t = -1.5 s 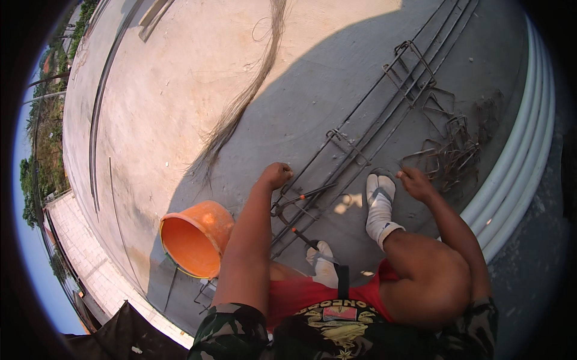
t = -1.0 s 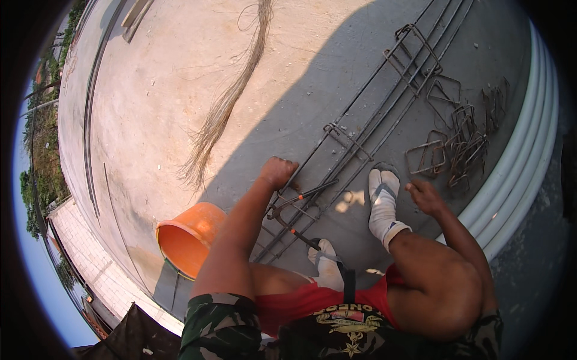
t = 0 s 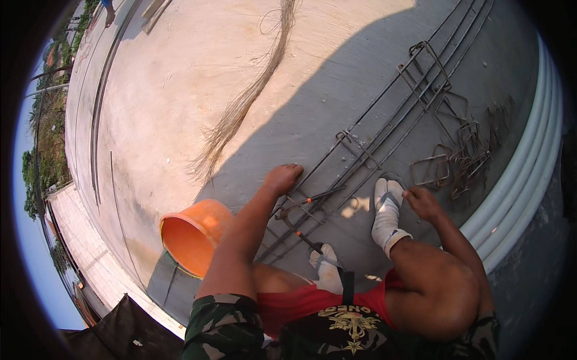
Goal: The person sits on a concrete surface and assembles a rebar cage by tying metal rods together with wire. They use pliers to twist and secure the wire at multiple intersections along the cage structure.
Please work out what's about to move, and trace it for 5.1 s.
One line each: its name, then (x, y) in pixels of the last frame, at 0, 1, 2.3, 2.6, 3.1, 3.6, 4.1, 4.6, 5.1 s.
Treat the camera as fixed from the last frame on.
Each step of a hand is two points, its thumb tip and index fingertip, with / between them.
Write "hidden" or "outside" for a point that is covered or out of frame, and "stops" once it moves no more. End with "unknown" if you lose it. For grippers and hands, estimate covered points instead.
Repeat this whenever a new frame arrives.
short piece of tie wire: (402, 190) (392, 173) (382, 186) (402, 172) (388, 173) (378, 170) (373, 169) stops
left hand: (295, 176)/(298, 172) (228, 191)/(228, 194) (369, 187)/(368, 180) (366, 170)/(359, 169) (377, 165)/(375, 171) (370, 164)/(369, 167) (364, 165)/(356, 164) (364, 160)/(359, 157) (370, 164)/(368, 165)
right hand: (406, 193)/(409, 198) (402, 176)/(397, 170) (398, 188)/(390, 185) (410, 180)/(405, 175) (393, 178)/(386, 171) (387, 180)/(378, 173) (376, 172)/(370, 171) stops

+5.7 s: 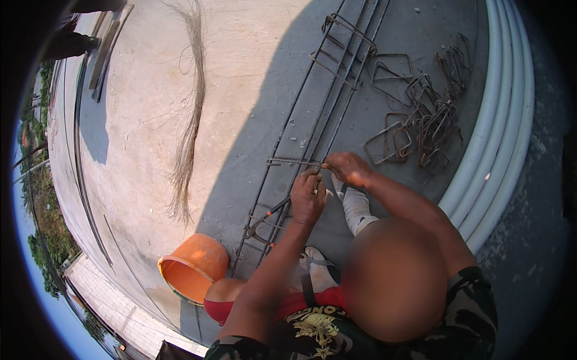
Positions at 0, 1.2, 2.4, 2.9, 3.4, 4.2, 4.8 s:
left hand: (320, 181)/(319, 177) (315, 171)/(317, 171) (321, 160)/(325, 167) (324, 164)/(327, 166) (322, 161)/(327, 165) (188, 259)/(181, 254) (221, 263)/(219, 260)
right hand: (326, 167)/(328, 165) (333, 169)/(330, 168) (324, 171)/(331, 169) (338, 180)/(339, 177) (335, 166)/(339, 167) (430, 152)/(431, 137) (301, 229)/(300, 206)

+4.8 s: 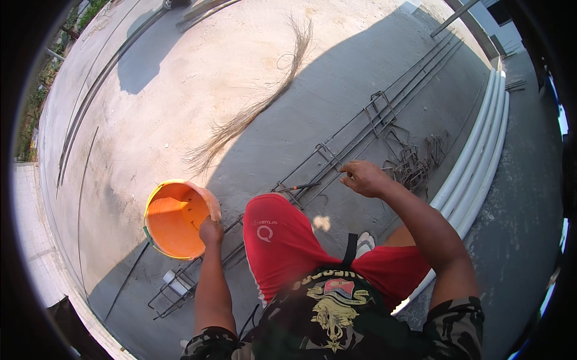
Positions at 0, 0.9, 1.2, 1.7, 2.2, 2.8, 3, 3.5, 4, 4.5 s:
black pliers with orange-marked handles: (290, 189) (287, 166) (346, 135) (369, 157) (377, 158) (358, 165) (354, 169) (362, 173) (361, 177) (362, 179)
left hand: (216, 221)/(213, 219) (289, 182)/(262, 162) (371, 138)/(360, 140) (382, 158)/(357, 151) (294, 258)/(286, 259) (353, 220)/(348, 218) (351, 183)/(345, 187) (354, 182)/(356, 181) stops
right hand: (344, 180)/(344, 171) (318, 185)/(325, 183) (372, 163)/(375, 156) (384, 177)/(380, 172) (386, 176)/(382, 173) (376, 178)/(368, 166) (372, 179)/(367, 176) (382, 186)/(370, 173) (378, 189)/(369, 173) (371, 192)/(371, 187)

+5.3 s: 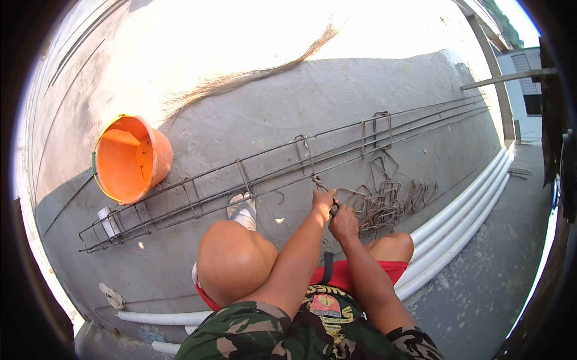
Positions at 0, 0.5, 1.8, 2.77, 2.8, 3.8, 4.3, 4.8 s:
black pliers with orange-marked handles: (328, 196) (326, 208) (334, 202) (334, 203) (334, 203) (336, 200) (325, 194) (325, 194)
short piece of tie wire: (318, 185) (317, 184) (319, 184) (320, 183) (320, 183) (314, 156) (344, 161) (369, 165)
left hand: (333, 187)/(325, 190) (333, 189)/(329, 194) (341, 189)/(332, 195) (339, 188)/(338, 194) (340, 187)/(338, 194) (312, 163)/(313, 172) (343, 147)/(343, 147) (368, 159)/(350, 154)
right hand: (335, 215)/(340, 208) (327, 216)/(320, 220) (340, 216)/(346, 210) (334, 216)/(338, 222) (335, 218)/(341, 221) (327, 211)/(329, 210) (346, 168)/(339, 170) (381, 176)/(374, 178)

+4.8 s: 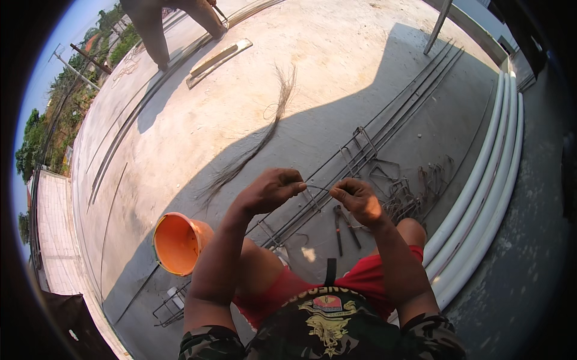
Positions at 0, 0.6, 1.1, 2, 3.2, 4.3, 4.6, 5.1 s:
short piece of tie wire: (317, 187) (307, 221) (290, 238) (297, 216) (335, 228) (305, 187) (300, 185) (298, 183)
left hand: (304, 185)/(298, 187) (295, 210)/(293, 220) (278, 232)/(273, 243) (200, 219)/(207, 226) (304, 185)/(306, 188) stops
right hand: (332, 190)/(332, 193) (317, 224)/(317, 232) (304, 238)/(309, 247) (306, 219)/(304, 225) (335, 228)/(335, 233) (311, 191)/(310, 191) (308, 193)/(308, 196) (306, 193)/(307, 196)

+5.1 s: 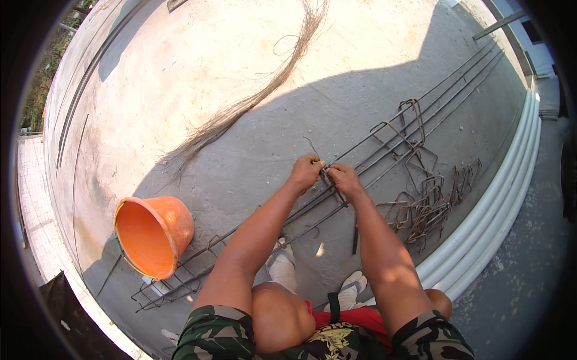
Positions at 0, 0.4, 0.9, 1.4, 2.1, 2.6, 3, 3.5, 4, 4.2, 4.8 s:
short piece of tie wire: (316, 155) (321, 161) (323, 168) (319, 169) (316, 170) (318, 169) (317, 175) (320, 171) (320, 167) (324, 166) (325, 169)
square rebar stirrup: (332, 185) (328, 177) (326, 179) (322, 177) (320, 179) (324, 176) (327, 186) (335, 190) (333, 187) (335, 187) (338, 190)
left hand: (324, 162)/(323, 167) (326, 163)/(327, 166) (323, 174)/(325, 168) (314, 178)/(310, 164) (307, 162)/(309, 161) (311, 168)/(306, 168) (317, 183)/(306, 184) (311, 176)/(308, 177) (317, 162)/(311, 165) (319, 162)/(313, 165) (322, 171)/(316, 175)

